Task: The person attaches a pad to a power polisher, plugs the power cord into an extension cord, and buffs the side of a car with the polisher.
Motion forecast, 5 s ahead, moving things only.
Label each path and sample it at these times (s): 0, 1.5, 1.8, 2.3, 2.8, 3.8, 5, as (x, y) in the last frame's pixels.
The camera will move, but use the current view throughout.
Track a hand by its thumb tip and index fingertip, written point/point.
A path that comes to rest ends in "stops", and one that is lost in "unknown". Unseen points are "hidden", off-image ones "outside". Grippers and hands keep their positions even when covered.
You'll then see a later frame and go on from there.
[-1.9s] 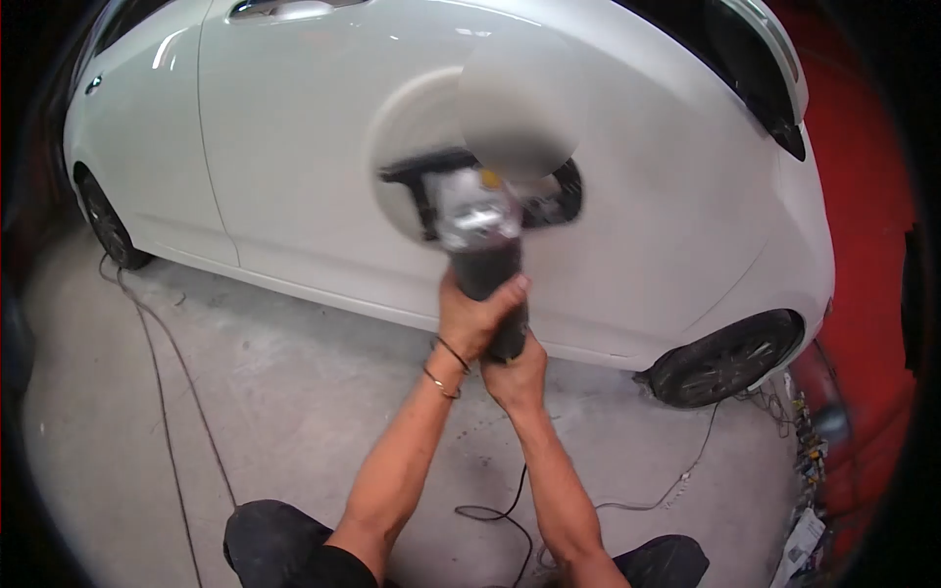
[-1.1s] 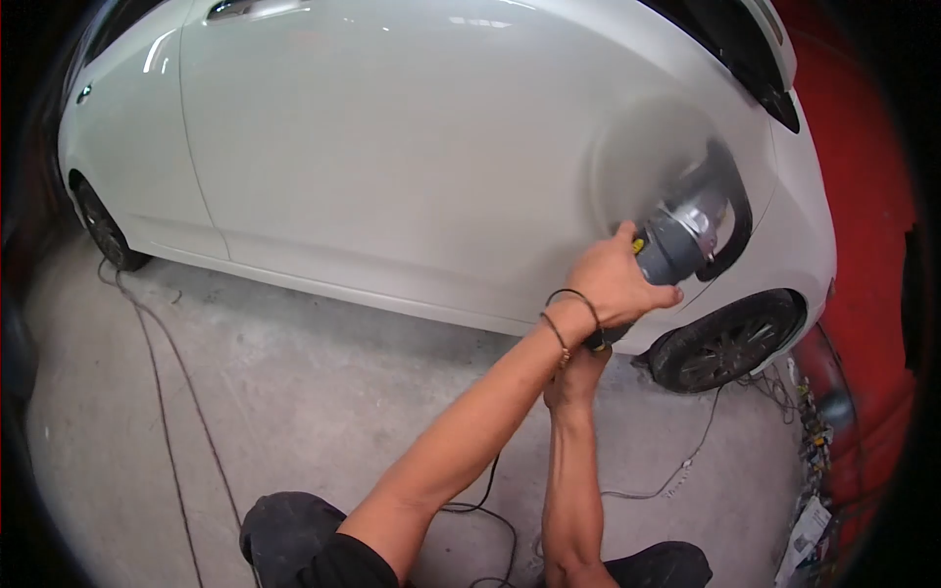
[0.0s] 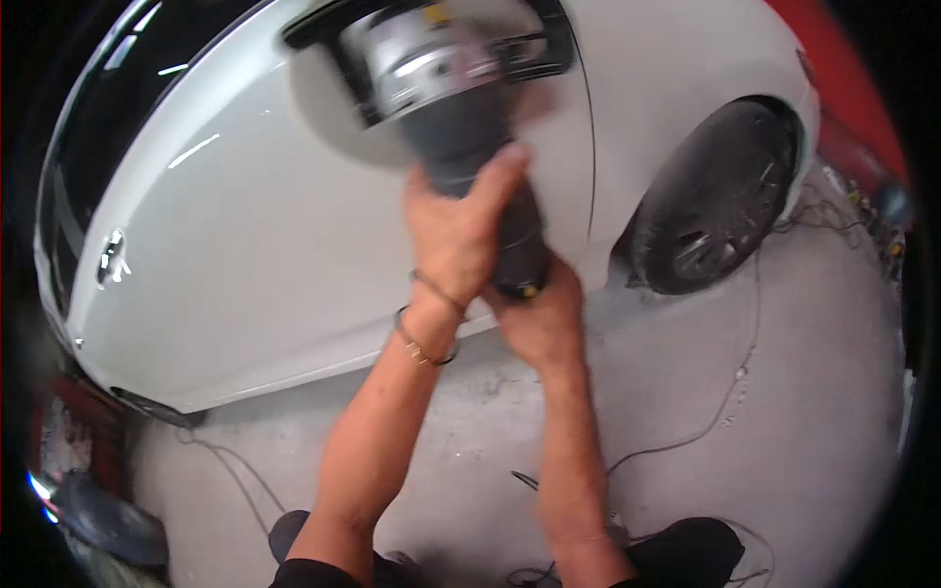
power polisher with buffing pad: (444, 103) (541, 261) (434, 286) (299, 342) (587, 298) (555, 339) (480, 346)
left hand: (519, 156)/(502, 162) (545, 329)/(505, 275) (436, 350)/(406, 304) (336, 358)/(341, 336) (559, 349)/(529, 305) (525, 397)/(500, 361) (450, 414)/(423, 374)
right hand: (477, 279)/(505, 255) (465, 340)/(487, 325) (394, 365)/(414, 342) (383, 382)/(387, 364) (525, 370)/(500, 358) (489, 421)/(487, 409) (445, 442)/(455, 429)

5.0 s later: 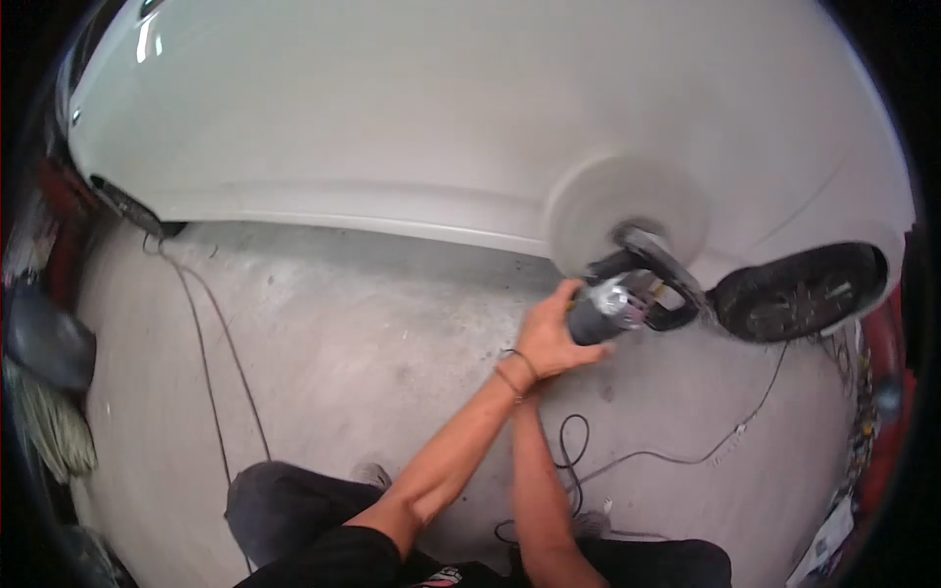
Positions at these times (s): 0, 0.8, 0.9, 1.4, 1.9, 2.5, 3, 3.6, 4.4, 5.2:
power polisher with buffing pad: (620, 287) (411, 238) (400, 225) (682, 101) outside (787, 207) (471, 159) (495, 227) (412, 238) (638, 301)
left hand: (604, 350)/(579, 290) (454, 281)/(465, 265) (436, 264)/(453, 244) (652, 220)/(607, 115) (589, 78)/(522, 31) (755, 277)/(734, 203) (508, 233)/(490, 195) (519, 304)/(496, 263) (423, 307)/(394, 260) (607, 356)/(600, 297)
right hand: (498, 362)/(513, 351) (505, 340)/(524, 331) (505, 330)/(526, 317) (529, 232)/(536, 226) (499, 186)/(526, 179) (656, 270)/(658, 261) (475, 270)/(500, 246) (477, 330)/(503, 306) (377, 333)/(391, 313) (512, 340)/(500, 329)

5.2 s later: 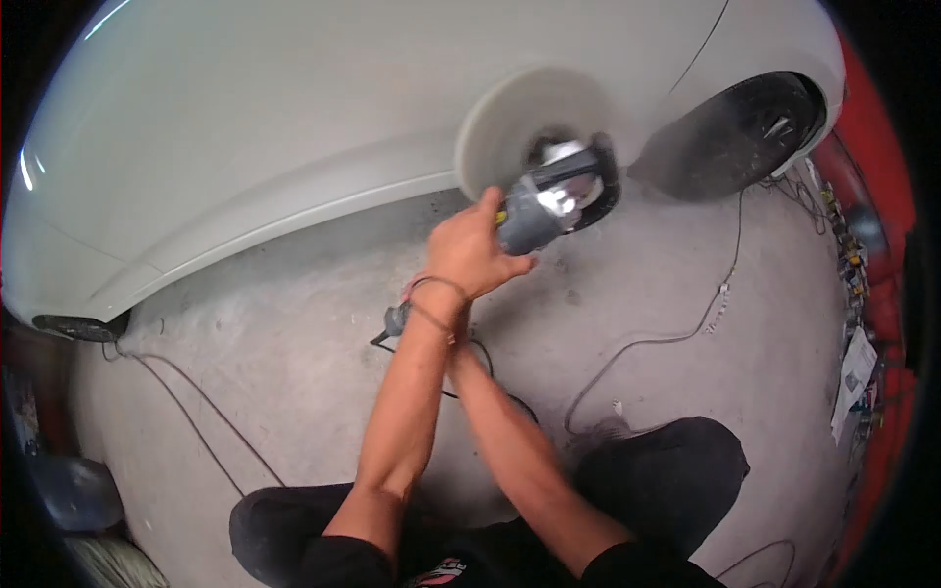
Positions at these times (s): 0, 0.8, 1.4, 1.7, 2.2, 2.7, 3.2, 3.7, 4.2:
power polisher with buffing pad: (547, 191) (454, 219) (445, 231) (571, 220) (652, 192) (452, 223) (431, 198) (601, 141) (410, 166)
left hand: (530, 259)/(498, 201) (437, 301)/(395, 244) (454, 309)/(427, 255) (558, 283)/(528, 240) (637, 252)/(610, 202) (472, 289)/(432, 248) (458, 261)/(427, 221) (551, 240)/(513, 191) (509, 440)/(460, 422)
right hand: (437, 282)/(421, 276) (376, 329)/(353, 329) (388, 337)/(388, 335) (486, 305)/(480, 302) (559, 269)/(552, 265) (404, 326)/(410, 316) (414, 300)/(426, 281) (471, 259)/(488, 257) (322, 278)/(330, 278)

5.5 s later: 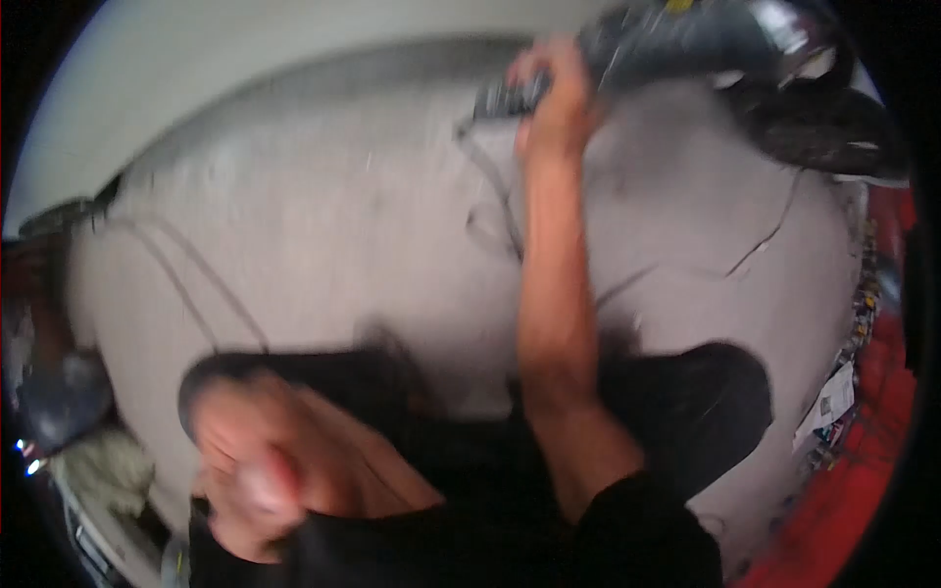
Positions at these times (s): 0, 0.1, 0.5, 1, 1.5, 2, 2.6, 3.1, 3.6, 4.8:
power polisher with buffing pad: (698, 41) (450, 122) (407, 55) outside outside (738, 18) hidden hidden hidden hidden
left hand: (214, 458)/(295, 540) (228, 467)/(278, 528) (186, 533)/(295, 569) (121, 528)/(175, 530) unknown
right hand: (545, 48)/(550, 54) (472, 59)/(477, 67) (349, 61)/(366, 84) (482, 36)/(472, 48) (397, 107)/(408, 103) (560, 69)/(564, 66) (529, 16)/outside outside unknown

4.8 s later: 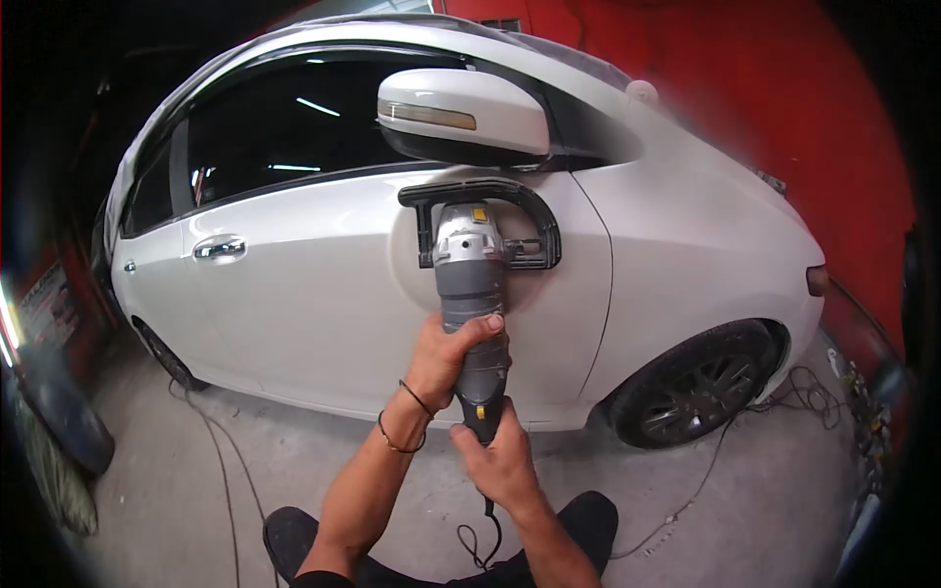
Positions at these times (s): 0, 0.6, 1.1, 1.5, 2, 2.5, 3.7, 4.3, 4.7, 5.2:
power polisher with buffing pad: (470, 265) (555, 265) (463, 275) (356, 292) (558, 321) (337, 323) (342, 287) (275, 328) (342, 324) (520, 331)
left hand: (496, 321)/(494, 320) (581, 328)/(562, 323) (477, 347)/(467, 337) (377, 345)/(383, 341) (539, 389)/(523, 342) (359, 374)/(366, 369) (351, 339)/(347, 319) (292, 351)/(303, 349) (352, 367)/(350, 352) (506, 387)/(492, 349)
right hand: (456, 427)/(481, 408) (498, 432)/(513, 421) (417, 449)/(433, 442) (363, 426)/(391, 407) (477, 403)/(490, 396) (363, 417)/(381, 404) (358, 370)/(374, 359) (328, 389)/(336, 375) (368, 398)/(378, 384) (462, 401)/(480, 393)

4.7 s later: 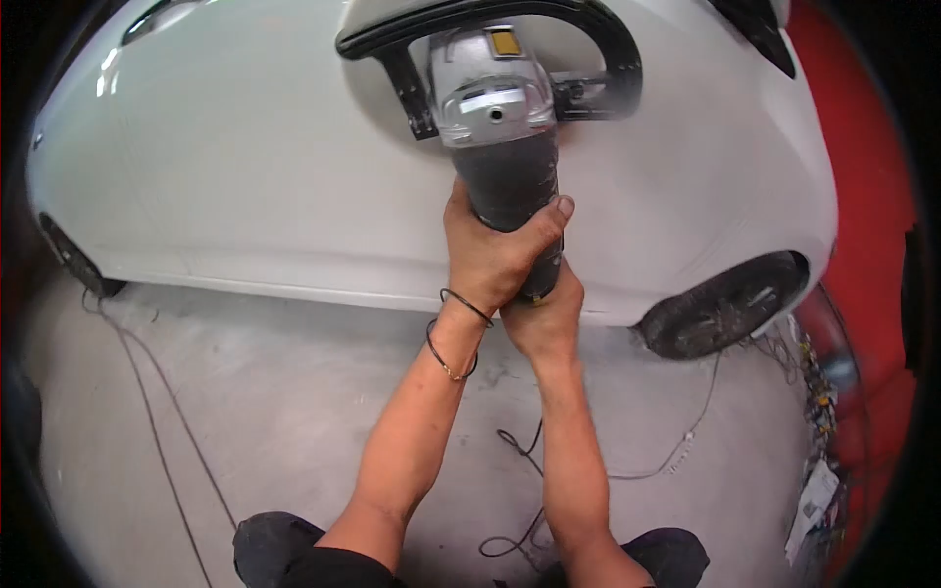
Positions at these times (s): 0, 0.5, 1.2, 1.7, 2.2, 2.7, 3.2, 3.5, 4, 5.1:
power polisher with buffing pad: (497, 125) (757, 211) (671, 200) (409, 199) (663, 279) (647, 291) (349, 249) (384, 287) (624, 315) (475, 343)
left hand: (567, 205)/(527, 177) (738, 272)/(704, 221) (663, 277)/(625, 216) (490, 261)/(474, 238) (645, 335)/(622, 284) (622, 336)/(606, 287) (421, 304)/(404, 279) (443, 341)/(425, 315) (605, 363)/(586, 318) (449, 398)/(433, 350)
right hand: (500, 274)/(521, 248) (646, 284)/(658, 275) (557, 293)/(577, 278) (458, 312)/(482, 296) (560, 331)/(577, 320) (552, 339)/(540, 327) (394, 343)/(413, 330) (411, 368)/(430, 353) (517, 367)/(515, 358) (375, 400)/(366, 388)

